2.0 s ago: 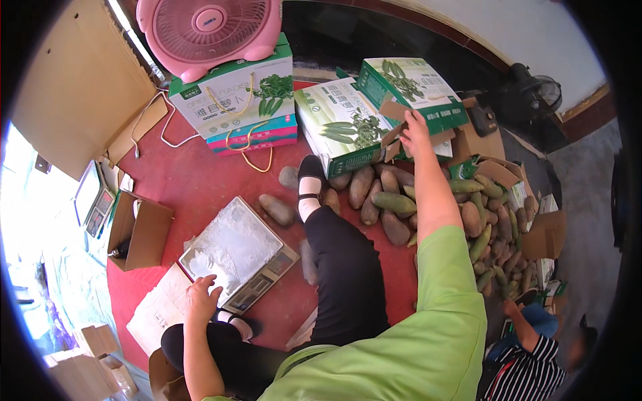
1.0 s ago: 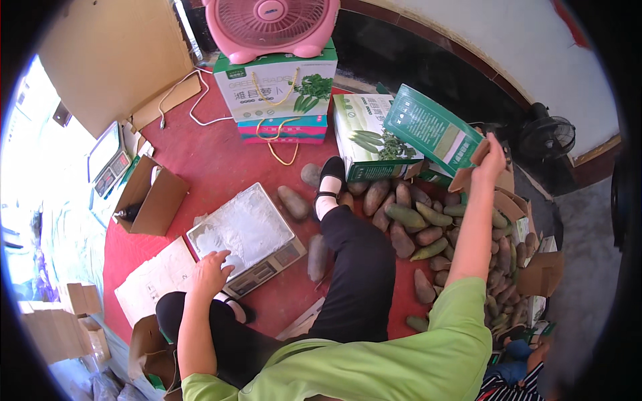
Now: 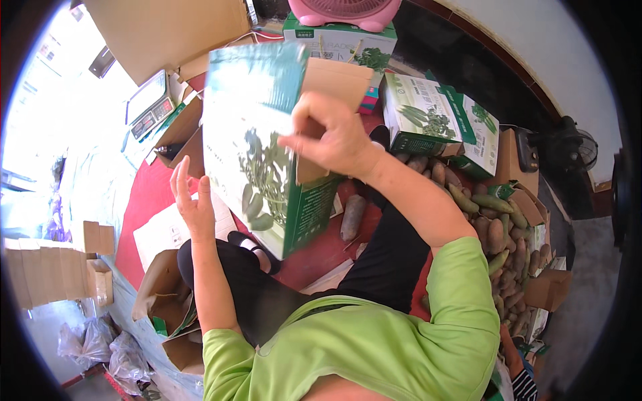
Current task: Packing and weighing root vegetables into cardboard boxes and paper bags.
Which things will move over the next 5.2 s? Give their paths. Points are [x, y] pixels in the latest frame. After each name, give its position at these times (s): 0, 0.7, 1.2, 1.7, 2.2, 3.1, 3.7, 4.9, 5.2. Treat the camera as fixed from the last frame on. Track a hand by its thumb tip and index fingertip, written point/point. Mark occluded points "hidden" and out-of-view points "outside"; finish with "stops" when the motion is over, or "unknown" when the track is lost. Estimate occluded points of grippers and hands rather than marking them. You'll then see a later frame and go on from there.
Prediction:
green and white cardboard gift box: [276, 150] [262, 152] [273, 158] [275, 162] [282, 163] [285, 156] [272, 161] [283, 166] [294, 160]
left hand: [207, 174]/[190, 157] [233, 186]/[226, 171] [234, 200]/[236, 194] [230, 200]/[236, 189] [229, 205]/[236, 192] [236, 207]/[242, 191] [234, 209]/[239, 195] [232, 202]/[239, 190] [237, 200]/[243, 187]
right hand: [287, 140]/[305, 129] [340, 143]/[340, 132] [349, 149]/[348, 146] [386, 121]/[379, 115] [399, 234]/[404, 228] [390, 252]/[397, 242] [427, 174]/[439, 159] [414, 205]/[415, 201] [398, 263]/[401, 261]

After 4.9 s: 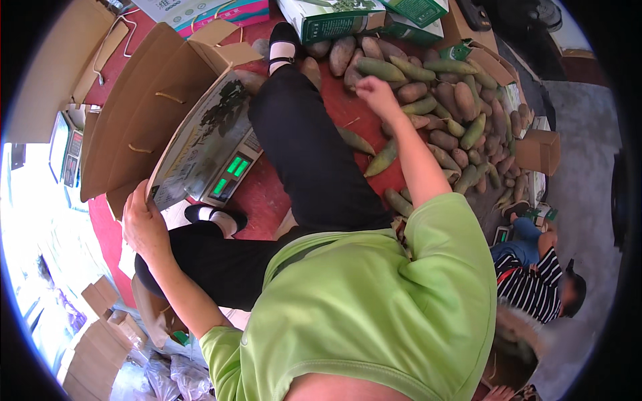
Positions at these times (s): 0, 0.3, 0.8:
green and white cardboard gift box: [176, 125] [183, 112] [179, 103]
right hand: [356, 92]/[357, 87] [368, 159]/[370, 156] [495, 225]/[484, 201]

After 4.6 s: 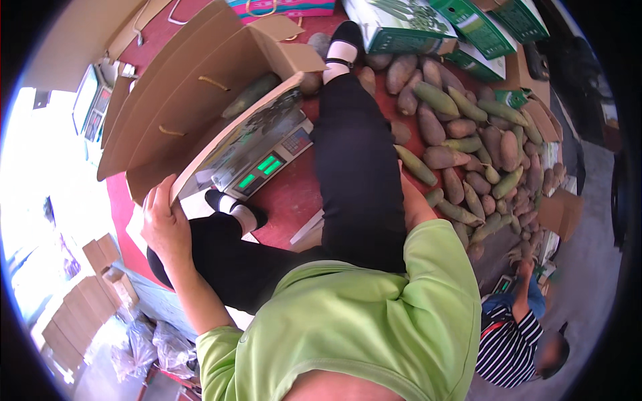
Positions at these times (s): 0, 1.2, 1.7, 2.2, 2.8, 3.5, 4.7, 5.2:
green and white cardboard gift box: [211, 108] [176, 146] [196, 130] [208, 123] [206, 133] [199, 131] [204, 135] [213, 128]
green radish: hidden [144, 88] [185, 141] hidden hidden hidden hidden hidden
green radish: hidden hidden hidden hidden hidden [417, 204] [231, 105] hidden
right hand: [373, 161]/[379, 151] [206, 100]/[175, 73] [244, 83]/[235, 66] [389, 118]/[389, 108] [399, 197]/[412, 175] [399, 191]/[408, 183] [304, 55]/[300, 39] [424, 190]/[431, 184]

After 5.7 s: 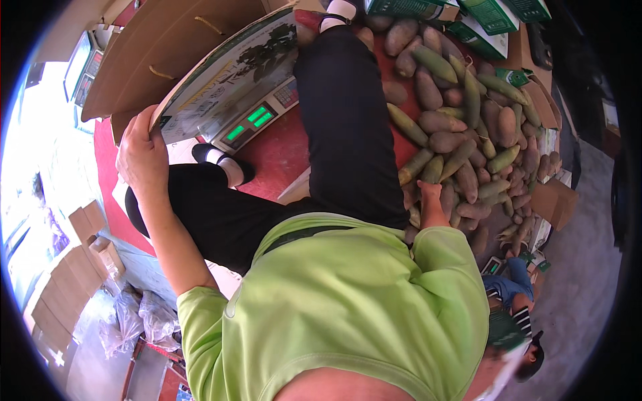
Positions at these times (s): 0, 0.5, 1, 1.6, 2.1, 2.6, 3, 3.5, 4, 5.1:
green and white cardboard gift box: [201, 65] [192, 67] [185, 69] [183, 76] [191, 69] [234, 39] [194, 64] [187, 72] [183, 66] [176, 77]
long green radish: [432, 170] [429, 167] [417, 57] [173, 42] hidden hidden hidden hidden hidden hidden
brownish green radish: hidden hidden hidden hidden hidden hidden hidden [427, 181] [426, 127] [182, 68]
left hand: [151, 125]/[154, 107] [154, 124]/[156, 108] [158, 125]/[160, 109] [159, 124]/[159, 109] [157, 123]/[156, 106] [170, 99]/[171, 84] [156, 119]/[156, 104] [161, 117]/[159, 103] [163, 118]/[161, 105] [158, 112]/[149, 103]
right hand: [418, 183]/[437, 187] [430, 162]/[427, 165] [427, 77]/[425, 63] outside [392, 108]/[393, 102] [479, 303]/[485, 293] [471, 261]/[483, 249] [412, 189]/[414, 180] [437, 144]/[439, 119] [405, 64]/[403, 56]

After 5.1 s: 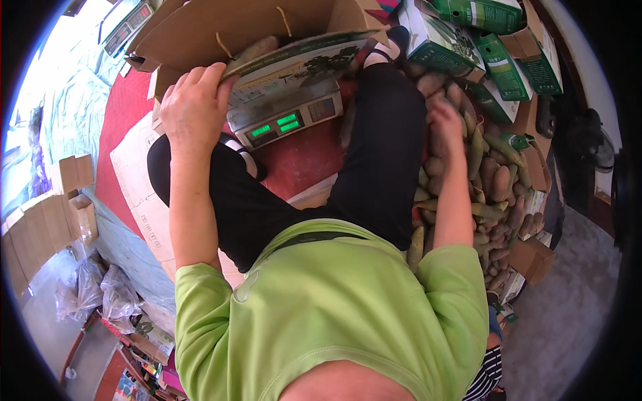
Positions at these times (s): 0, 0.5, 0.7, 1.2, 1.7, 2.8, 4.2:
green and white cardboard gift box: [261, 52] [264, 55] [285, 47] [267, 55] [263, 53] [271, 53] [255, 57]
right hand: [432, 113]/[431, 105] [393, 194]/[393, 183] [392, 202]/[393, 192] [472, 324]/[478, 315] [409, 174]/[410, 169] [391, 165]/[389, 157] outside

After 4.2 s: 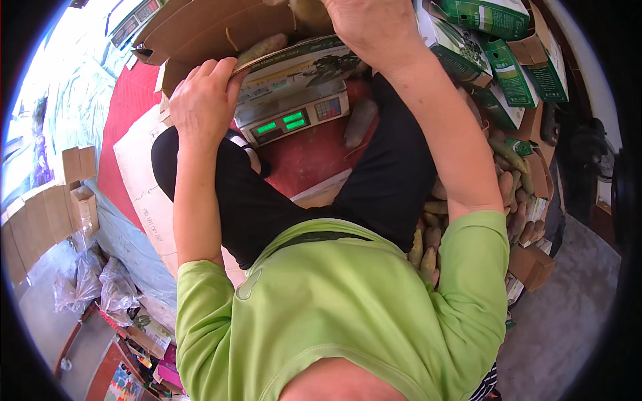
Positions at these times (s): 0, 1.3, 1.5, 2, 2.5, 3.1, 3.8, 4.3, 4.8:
green and white cardboard gift box: [261, 55] [273, 56] [270, 54] [282, 37] [282, 37] [252, 40] [108, 113] [135, 229] [139, 247]
brownish green radish: [261, 49] [261, 49] [261, 49] [261, 49] [261, 49] [243, 51] [144, 111] [150, 213] [162, 230]
green radish: [309, 12] hidden hidden hidden hidden [272, 67] [160, 119] [165, 222] [179, 237]
left hand: [242, 72]/[232, 64] [237, 63]/[223, 48] [238, 58]/[224, 43] [239, 52]/[224, 39] [229, 65]/[212, 53] [240, 97]/[228, 99] [123, 189]/[120, 190] [148, 273]/[147, 275] [146, 272]/[142, 265]
right hand: outside [494, 343]/[499, 334] [472, 296]/[477, 286] [428, 157]/[431, 147] [419, 1]/outside outside [137, 38]/[140, 35] [144, 186]/[146, 180] [144, 164]/[146, 150]

